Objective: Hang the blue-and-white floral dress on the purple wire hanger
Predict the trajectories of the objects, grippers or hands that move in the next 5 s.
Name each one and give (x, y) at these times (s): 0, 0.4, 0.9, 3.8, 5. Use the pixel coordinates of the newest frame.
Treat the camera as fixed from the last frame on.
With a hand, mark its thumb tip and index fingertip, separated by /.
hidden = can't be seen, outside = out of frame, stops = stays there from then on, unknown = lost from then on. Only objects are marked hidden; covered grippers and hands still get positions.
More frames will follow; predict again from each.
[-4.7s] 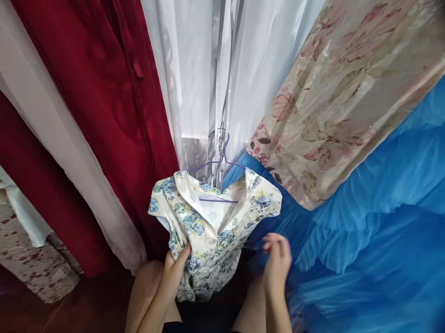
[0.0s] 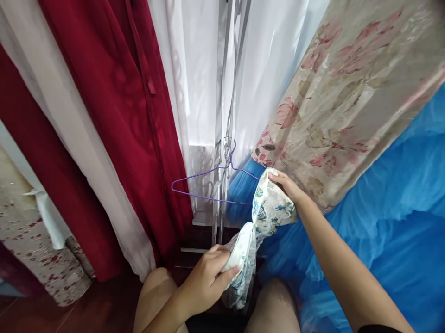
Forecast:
blue-and-white floral dress: (254, 233) (234, 235) (225, 224) (212, 238) (212, 225)
left hand: (236, 266)/(229, 279) (189, 241)/(192, 242) (179, 174)/(183, 170) unknown
right hand: (267, 176)/(267, 178) (258, 182)/(258, 187) (255, 182)/(252, 185) (225, 245)/(227, 256) (223, 186)/(219, 191)

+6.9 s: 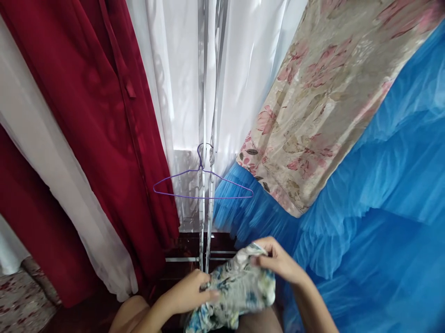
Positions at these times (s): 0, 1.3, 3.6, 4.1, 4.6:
blue-and-white floral dress: (236, 289) (220, 245) (211, 233) (206, 246) (199, 243)
purple wire hanger: (202, 182) (202, 182) (218, 171) (212, 189) (212, 189)
right hand: (249, 260)/(260, 264) (231, 185)/(225, 181) (270, 191)/(262, 191) (264, 236)/(271, 234) (209, 253)/(211, 257)

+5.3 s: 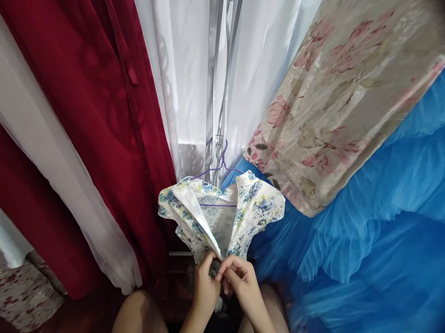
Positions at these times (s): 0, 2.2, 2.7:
blue-and-white floral dress: (221, 227) (224, 283) (250, 297)
left hand: (221, 270)/(225, 266) (268, 268)/(271, 273) (231, 300)/(221, 301)
right hand: (222, 265)/(221, 272) (258, 259)/(245, 259) (282, 296)/(271, 281)

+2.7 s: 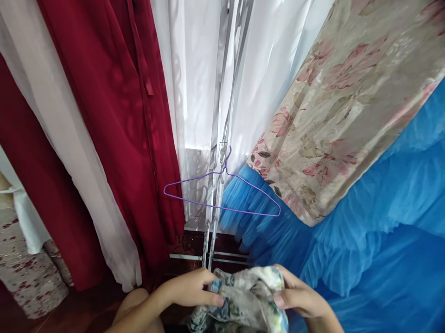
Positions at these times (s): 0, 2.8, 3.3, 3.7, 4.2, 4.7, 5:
blue-and-white floral dress: (245, 301) hidden hidden hidden (205, 245) (205, 239) (213, 235)

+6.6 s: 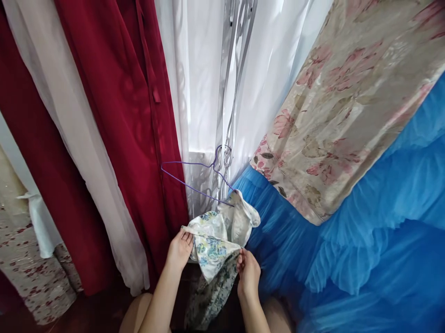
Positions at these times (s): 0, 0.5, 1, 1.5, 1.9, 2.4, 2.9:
blue-and-white floral dress: (217, 252) (224, 289) (240, 301) (251, 277) (230, 251) (214, 243) (215, 248)
left hand: (189, 225)/(188, 227) (239, 243)/(243, 248) (223, 304)/(220, 302) (216, 293)/(211, 285) (213, 245)/(202, 256) (161, 202)/(166, 201) (188, 178)/(182, 181)
right hand: (242, 245)/(238, 252) (235, 263)/(226, 262) (259, 286)/(257, 290) (291, 246)/(286, 235) (243, 190)/(247, 193) (246, 197)/(247, 199) (260, 197)/(254, 206)

